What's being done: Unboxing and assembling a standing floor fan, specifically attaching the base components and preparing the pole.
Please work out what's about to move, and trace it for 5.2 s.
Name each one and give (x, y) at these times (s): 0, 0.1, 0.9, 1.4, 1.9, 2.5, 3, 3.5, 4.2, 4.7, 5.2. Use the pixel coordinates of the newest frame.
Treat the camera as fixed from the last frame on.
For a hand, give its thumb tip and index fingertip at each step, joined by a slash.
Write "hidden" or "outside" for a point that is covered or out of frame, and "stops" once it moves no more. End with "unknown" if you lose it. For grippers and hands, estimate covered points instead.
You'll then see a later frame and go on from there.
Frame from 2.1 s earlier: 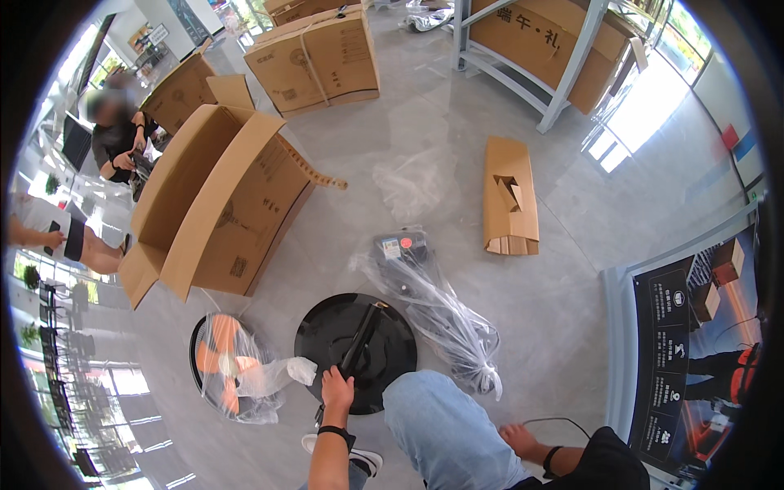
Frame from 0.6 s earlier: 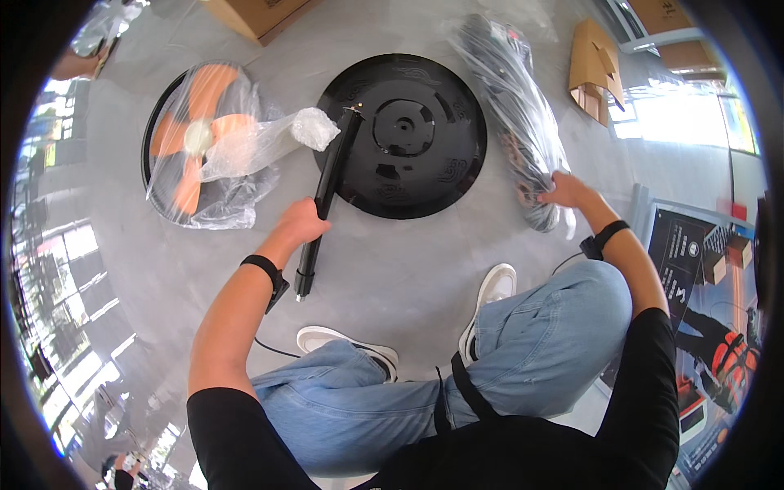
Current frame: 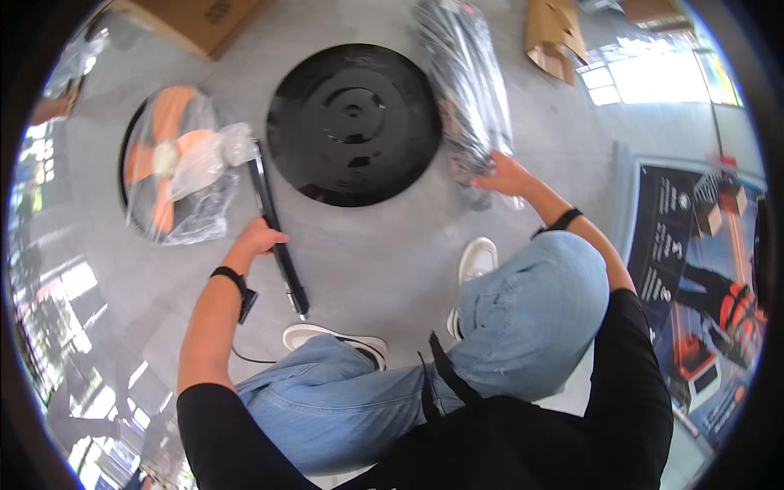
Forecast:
black fan pole: (274, 230) (283, 224) (284, 214) stops
long clear plastic bag: (469, 98) (481, 107) (474, 120) (478, 114) (478, 111) (477, 113) (480, 113) (479, 113) (487, 112) (484, 98) (487, 100)
left hand: (288, 231)/(280, 228) (291, 229)/(280, 224) (454, 187)/(451, 179) (452, 178)/(451, 180) (449, 181)/(447, 183) (444, 184)/(442, 188) (438, 191)/(444, 187) (441, 194)/(433, 186) (433, 199)/(429, 195) (444, 184)/(440, 178) (454, 183)/(447, 178)
right hand: (484, 178)/(493, 157) (493, 181)/(493, 163) (463, 184)/(460, 171) (471, 175)/(484, 160) (463, 179)/(460, 177) (465, 193)/(468, 194) (455, 193)/(453, 182) (463, 185)/(468, 182) (475, 177)/(479, 175) (449, 182)/(456, 181) (457, 179)/(457, 178)

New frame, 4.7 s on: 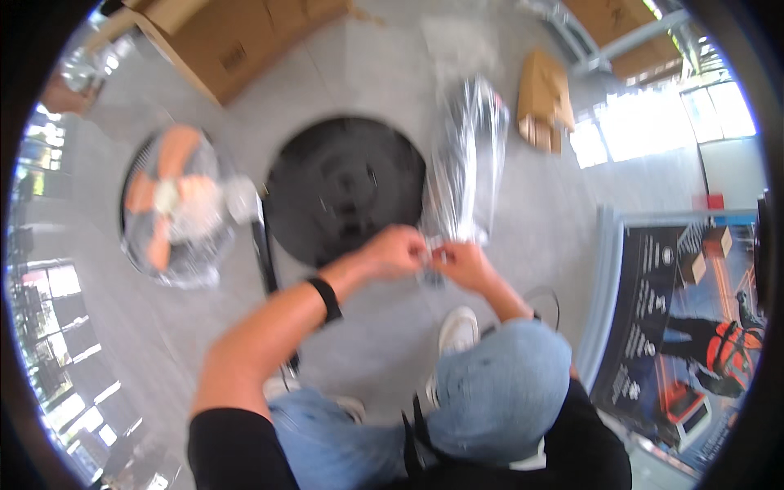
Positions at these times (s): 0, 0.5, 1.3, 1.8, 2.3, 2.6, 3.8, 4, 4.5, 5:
long clear plastic bag: (466, 174) (471, 175) (466, 174) (468, 175) (468, 175) (468, 174) (473, 176) (465, 185) (464, 199) (466, 203)
left hand: (423, 261)/(419, 254) (432, 260)/(426, 254) (430, 259)/(427, 255) (436, 266)/(429, 260) (433, 261)/(424, 254) (433, 257)/(430, 253) (396, 215)/(387, 219) (388, 195)/(387, 196) (430, 266)/(420, 262) (406, 263)/(386, 275)
right hand: (428, 259)/(434, 257) (435, 255)/(436, 253) (439, 252)/(438, 258) (448, 255)/(449, 255) (442, 256)/(439, 253) (454, 240)/(450, 243) (462, 235)/(472, 232) (445, 251)/(461, 248) (475, 237)/(474, 233) (512, 237)/(504, 232)

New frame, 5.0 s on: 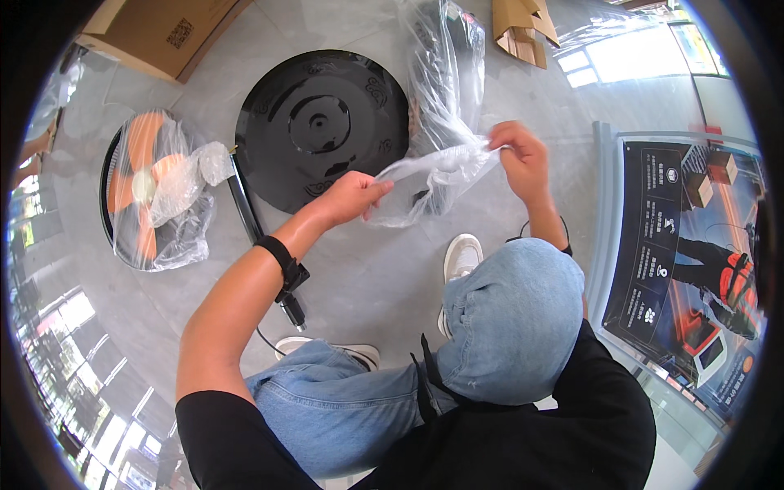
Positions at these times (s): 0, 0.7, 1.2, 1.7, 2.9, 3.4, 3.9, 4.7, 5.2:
black fan motor and control column: (443, 92) (443, 92) (443, 92) (494, 104) (335, 123) (315, 100) (277, 78) (203, 66) (191, 121)
long clear plastic bag: (447, 116) (451, 129) (449, 112) (501, 105) (335, 121) (310, 99) (266, 76) (123, 77) (79, 180)
left hand: (393, 189)/(374, 205) (394, 194)/(377, 204) (393, 242)/(396, 230) (385, 160)/(379, 155) (269, 69)/(300, 58) (232, 51)/(268, 36) (188, 48)/(221, 28) unknown
right hand: (504, 148)/(494, 142) (446, 215)/(442, 196) (423, 201)/(426, 183) (513, 190)/(507, 170) (444, 217)/(431, 184) (432, 202)/(419, 167) (417, 215)/(389, 148) (375, 265)/(335, 111) (333, 356)/(279, 227)

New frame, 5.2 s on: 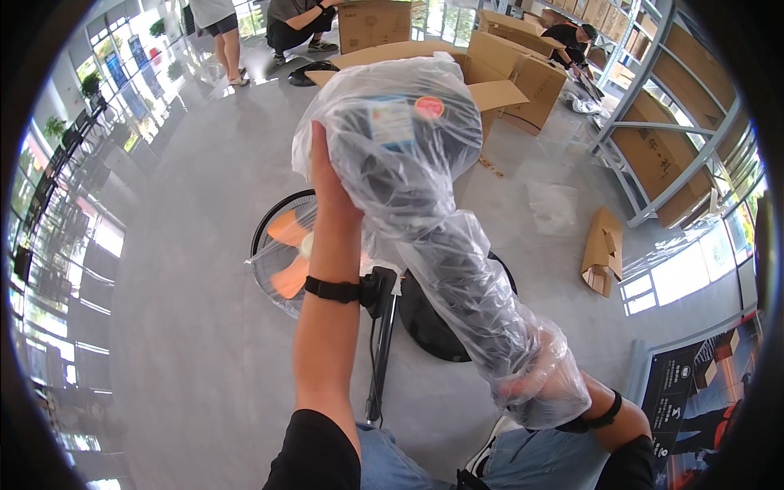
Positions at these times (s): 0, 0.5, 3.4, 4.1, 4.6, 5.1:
black fan motor and control column: (451, 257) (482, 236) (555, 293) (539, 209) (499, 226) (480, 226)
long clear plastic bag: (443, 245) (479, 230) hidden (301, 327) stops
left hand: (312, 120)/(360, 104) (334, 115)/(337, 105) unknown
right hand: (504, 387)/(496, 331) (519, 376)/(508, 330) (573, 349)/(574, 327) (577, 337)/(542, 280) (557, 347)/(511, 296) (553, 338)/(502, 296)

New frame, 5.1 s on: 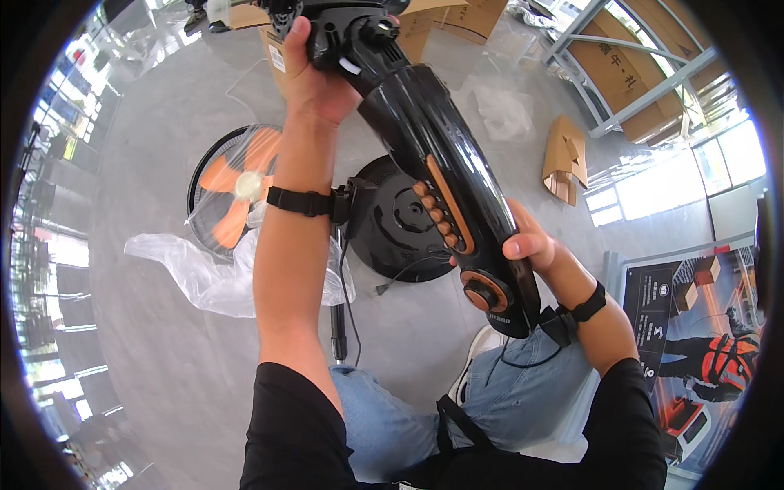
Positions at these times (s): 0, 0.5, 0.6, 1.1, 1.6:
black fan motor and control column: (419, 129) (425, 133) (434, 132) (471, 148) (296, 104)
left hand: (293, 12)/outside (285, 3)/outside outside (359, 17)/(477, 30) (150, 30)/outside
right hand: (514, 247)/(449, 201) (510, 231)/(439, 186) (497, 245)/(451, 187) (458, 214)/(467, 144) (364, 163)/(395, 45)

